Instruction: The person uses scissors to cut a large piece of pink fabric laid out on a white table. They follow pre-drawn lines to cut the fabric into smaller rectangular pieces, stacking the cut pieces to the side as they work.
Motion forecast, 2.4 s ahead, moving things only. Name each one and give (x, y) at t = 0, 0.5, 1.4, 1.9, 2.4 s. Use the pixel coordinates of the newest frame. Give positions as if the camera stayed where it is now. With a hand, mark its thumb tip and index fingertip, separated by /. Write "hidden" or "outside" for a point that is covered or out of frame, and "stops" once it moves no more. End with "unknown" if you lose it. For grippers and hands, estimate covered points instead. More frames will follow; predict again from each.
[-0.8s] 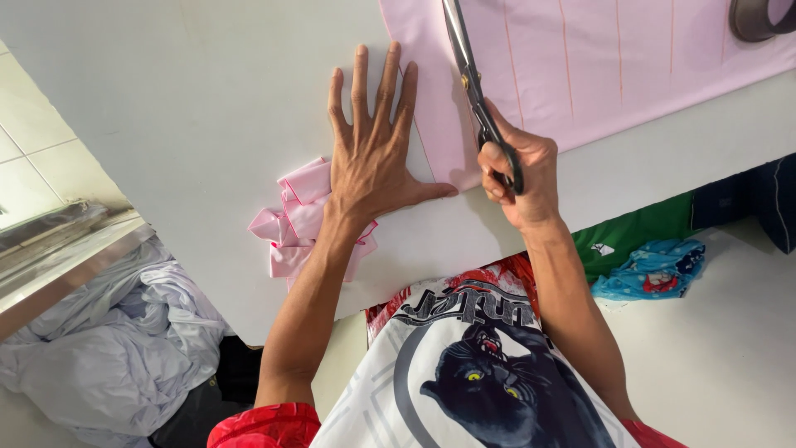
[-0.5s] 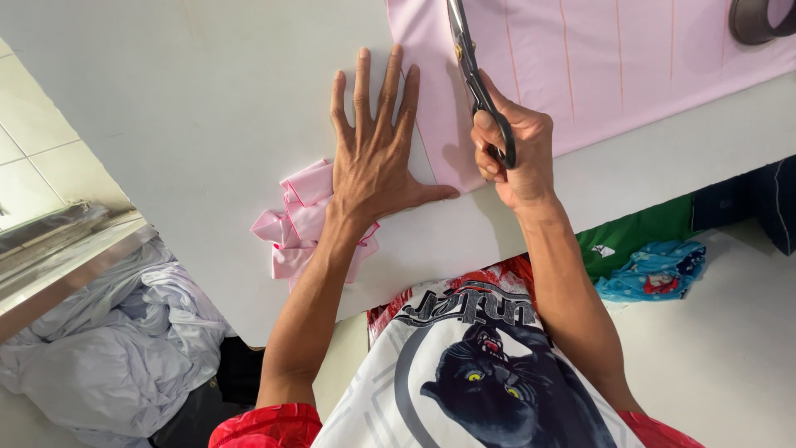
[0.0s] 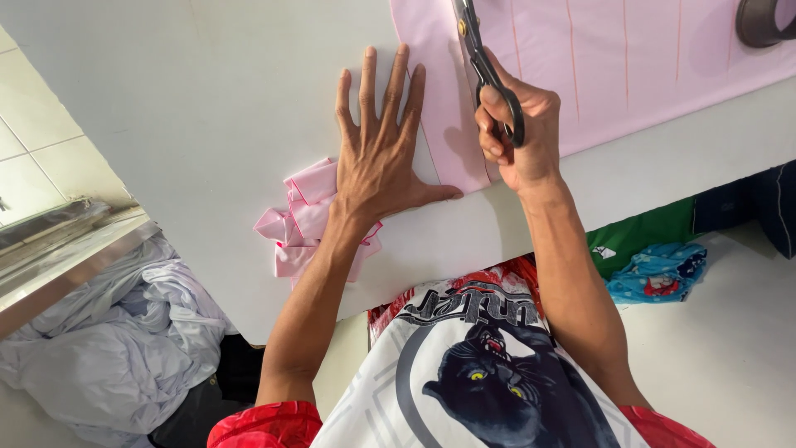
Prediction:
black-handled tailor's scissors: (468, 30) (463, 12) (517, 162) (559, 255) (549, 214)
folded pink fabric strip: (444, 100) (444, 100) (376, 157) (355, 166) (355, 166)
left hand: (466, 192)/(420, 71) (463, 192)/(421, 70) (368, 201)/(360, 211) (495, 160)/(466, 88) (509, 176)/(468, 69)
right hand: (482, 90)/(481, 51) (471, 70)/(473, 28) (514, 234)/(525, 186) (571, 319)/(559, 269) (555, 271)/(555, 228)

